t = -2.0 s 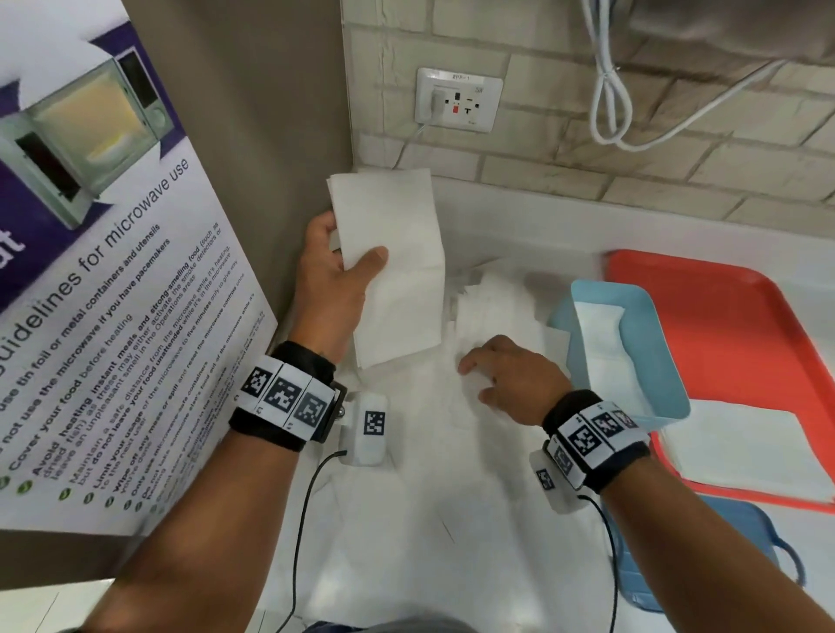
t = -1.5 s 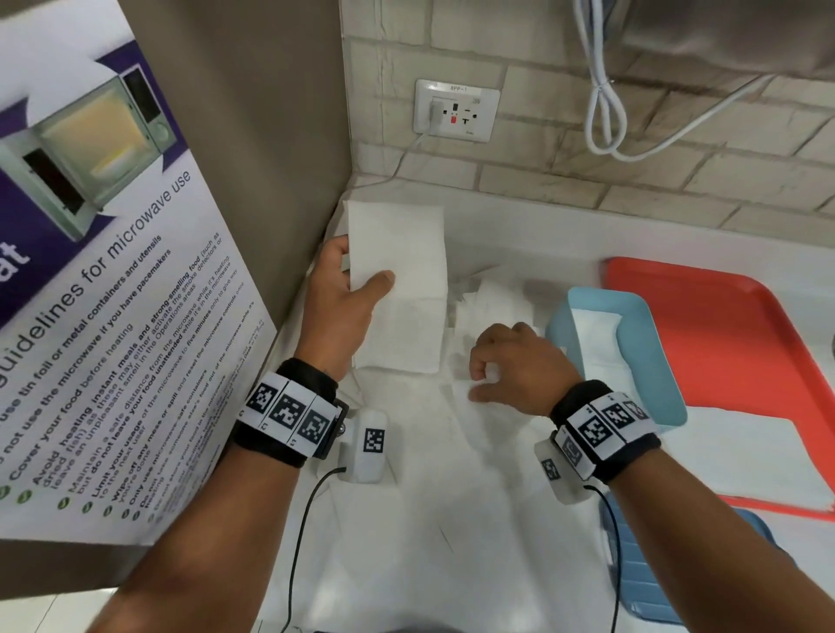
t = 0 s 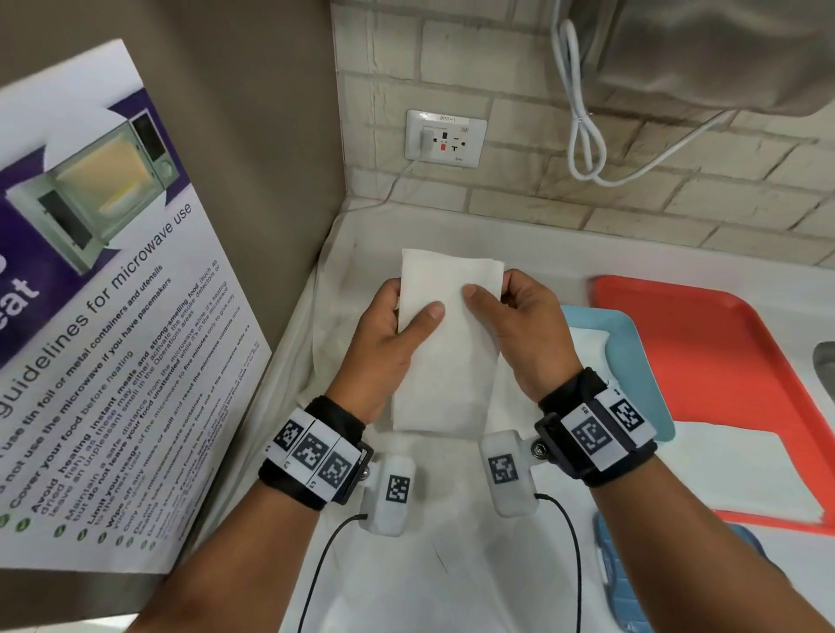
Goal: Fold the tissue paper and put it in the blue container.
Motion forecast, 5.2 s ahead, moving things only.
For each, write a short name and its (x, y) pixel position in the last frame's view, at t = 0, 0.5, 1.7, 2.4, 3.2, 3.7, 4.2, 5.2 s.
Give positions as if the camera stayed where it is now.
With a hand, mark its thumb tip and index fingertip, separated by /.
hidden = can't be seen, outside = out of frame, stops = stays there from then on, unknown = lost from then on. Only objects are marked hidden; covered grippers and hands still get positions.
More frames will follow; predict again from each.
stack of folded white tissues: (446, 342) (438, 345) (384, 313) (381, 306) (440, 345) (427, 331) (385, 316) (387, 329)
white tissue sheet: hidden hidden (486, 390) (484, 296) (450, 347) hidden hidden hidden
left hand: (436, 301)/(428, 289) (435, 311)/(428, 288) (379, 294)/(360, 271) (363, 282)/(359, 264) (400, 283)/(415, 271) (423, 292)/(405, 274) (374, 283)/(363, 258) (375, 293)/(366, 273)
right hand: (464, 282)/(476, 301) (469, 294)/(490, 265) (465, 383)/(470, 373) (502, 264)/(507, 275) (463, 292)/(482, 314) (444, 314)/(466, 290) (469, 375)/(453, 361) (468, 397)/(467, 383)

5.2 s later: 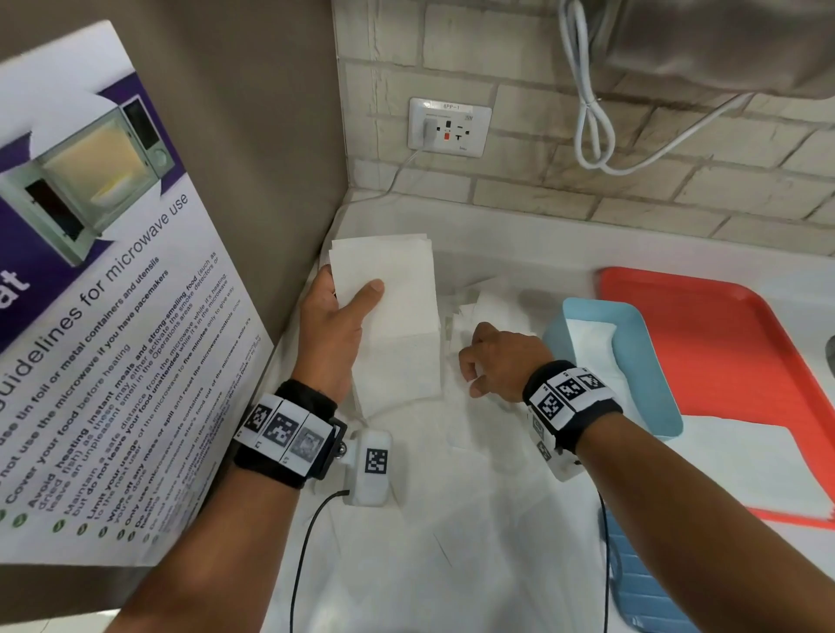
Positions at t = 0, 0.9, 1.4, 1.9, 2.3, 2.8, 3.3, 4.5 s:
stack of folded white tissues: (390, 322) (386, 327) (431, 328) (436, 317) (449, 343) (443, 353) (456, 339) (605, 370)
white tissue sheet: (489, 372) (442, 319) hidden hidden hidden hidden hidden hidden
left hand: (378, 285)/(368, 265) (392, 279)/(391, 265) (395, 263)/(404, 272) (389, 304)/(373, 279) (393, 337)/(394, 317) (411, 360)/(391, 343) (412, 330)/(401, 295) (588, 319)/(595, 314)
right hand: (472, 390)/(471, 376) (469, 276)/(480, 286) (460, 305)/(476, 316) (489, 353)/(494, 334) (476, 357)/(491, 330) (479, 381)/(496, 367) (492, 372)/(514, 359) (617, 406)/(623, 401)

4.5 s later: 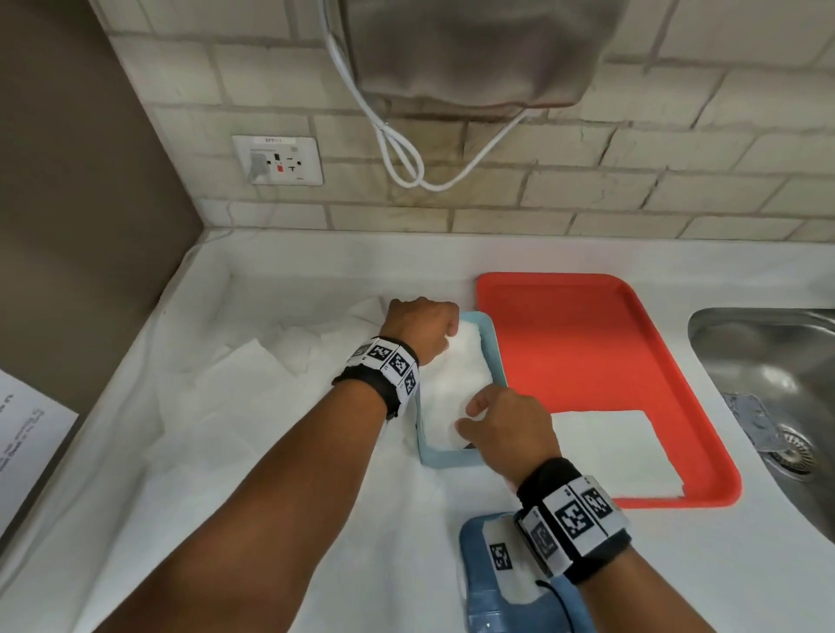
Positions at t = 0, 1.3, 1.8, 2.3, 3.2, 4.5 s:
stack of folded white tissues: (455, 382) (468, 379) (453, 387) (441, 391) stops
stack of folded white tissues: hidden hidden hidden hidden (258, 412) (203, 375)
left hand: (443, 332)/(450, 326) (450, 398)/(454, 365) (474, 376)/(474, 328) (235, 368)/(239, 371) (232, 431)/(246, 346) (186, 345)/(194, 333)
right hand: (459, 419)/(468, 413) (423, 422)/(461, 450) (414, 464)/(445, 439) (333, 457)/(344, 445) (245, 403)/(265, 418) (324, 433)/(314, 412)

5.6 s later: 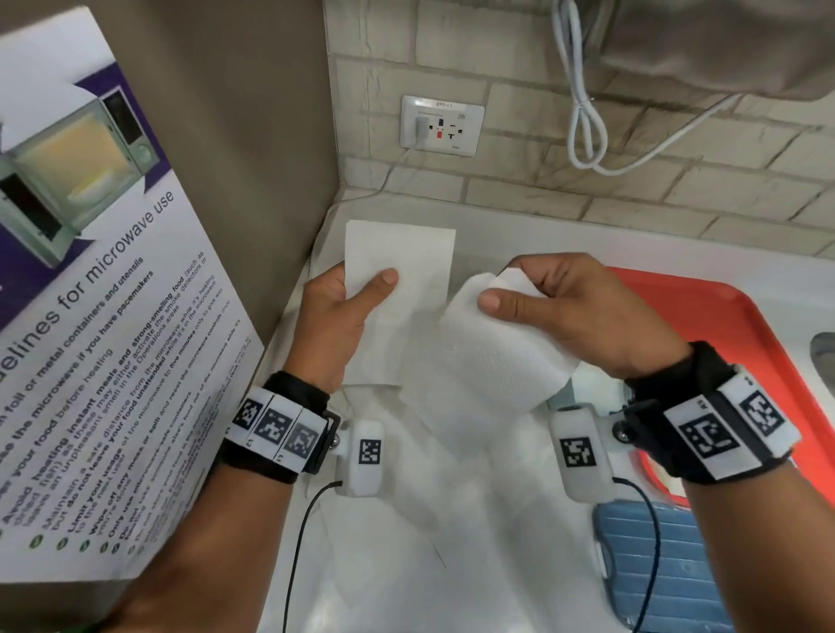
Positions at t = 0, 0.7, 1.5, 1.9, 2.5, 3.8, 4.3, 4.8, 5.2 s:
stack of folded white tissues: (395, 303) (421, 359) (450, 330) (458, 332) (464, 326) (458, 328) (457, 335) (465, 337) (453, 336)
white tissue sheet: (483, 359) (463, 350) hidden hidden hidden hidden hidden hidden hidden
left hand: (389, 273)/(392, 260) (445, 295)/(470, 305) (446, 272)/(446, 271) (443, 270)/(441, 271) (452, 269)/(444, 259) (463, 259)/(440, 270) (468, 265)/(450, 263) (460, 255)/(443, 229) (446, 249)/(402, 225)
right hand: (488, 299)/(491, 310) (474, 302)/(467, 249) (500, 266)/(501, 274) (499, 277)/(492, 259) (515, 262)/(502, 259) (498, 272)/(496, 281) (509, 264)/(488, 281) (512, 254)/(517, 239) (480, 303)/(469, 319)

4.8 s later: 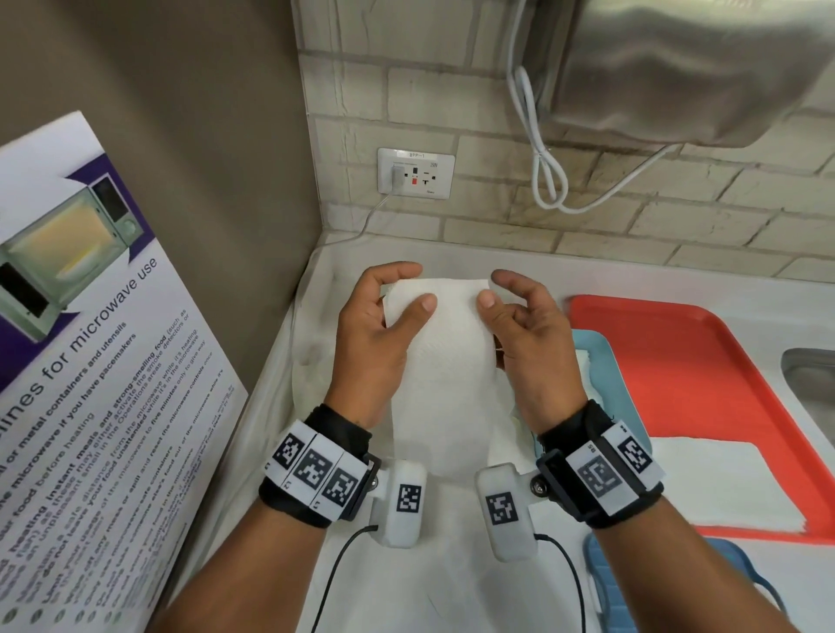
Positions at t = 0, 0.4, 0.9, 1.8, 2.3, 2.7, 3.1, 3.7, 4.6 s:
stack of folded white tissues: (442, 376) (432, 374) (406, 373) (354, 360) (353, 360) (351, 366) (349, 359) (374, 410) (411, 398)
white tissue sheet: hidden hidden hidden (457, 398) (457, 398) (457, 395) (484, 375) (405, 393) hidden
left hand: (433, 299)/(416, 275) (420, 293)/(380, 270) (392, 312)/(357, 282) (360, 338)/(350, 321) (359, 343)/(346, 323) (355, 327)/(336, 308) (351, 327)/(335, 309) (384, 332)/(398, 317) (402, 320)/(399, 307)
right hand: (481, 296)/(487, 280) (456, 341)/(447, 357) (455, 386)/(434, 389) (457, 438)/(479, 407) (441, 415)/(494, 388) (468, 383)/(487, 382) (507, 343)/(507, 343) (433, 340)/(440, 363) (435, 340)/(435, 359)

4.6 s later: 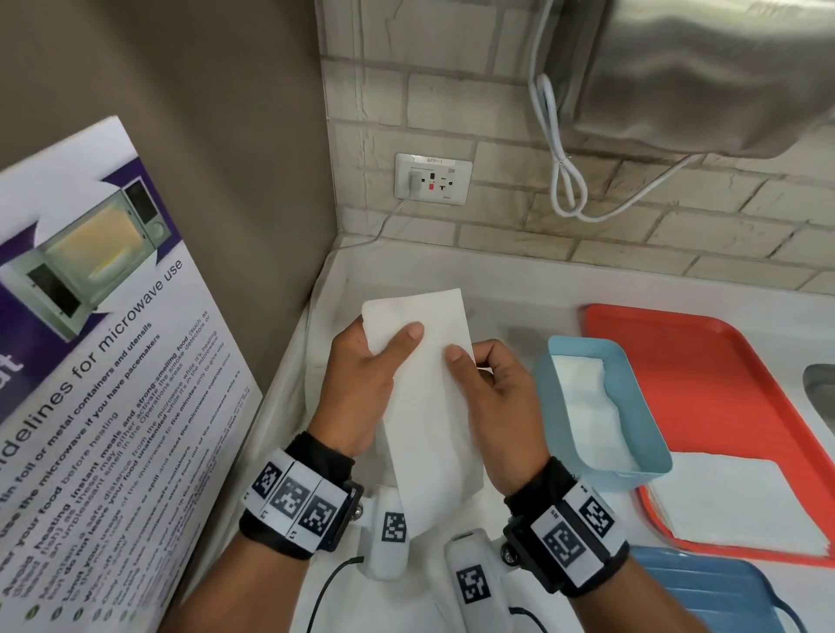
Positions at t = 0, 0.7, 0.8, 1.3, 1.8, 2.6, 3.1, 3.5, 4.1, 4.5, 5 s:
stack of folded white tissues: (427, 405) (371, 341) (358, 327) (358, 349) (348, 359) (389, 350) (416, 424) (424, 424) (426, 410) (417, 366) (347, 328)
white tissue sheet: hidden hidden hidden (420, 493) (418, 492) (442, 434) (426, 433) (438, 438) hidden hidden hidden
left hand: (419, 326)/(415, 313) (335, 288)/(330, 277) (330, 290)/(328, 278) (338, 304)/(321, 285) (339, 317)/(315, 295) (427, 364)/(410, 320) (427, 373)/(429, 353) (393, 351)/(426, 351) (405, 351)/(416, 323) (399, 325)/(384, 298) (357, 307)/(328, 283)
right hand: (452, 348)/(452, 367) (436, 441)/(440, 435) (446, 443)/(456, 436) (410, 467)/(420, 416) (426, 440)/(439, 428) (410, 368)/(417, 353) (408, 358)/(419, 350) (412, 361)/(422, 347) (413, 336)/(432, 299) (415, 368)/(412, 348) (458, 433)/(460, 408)

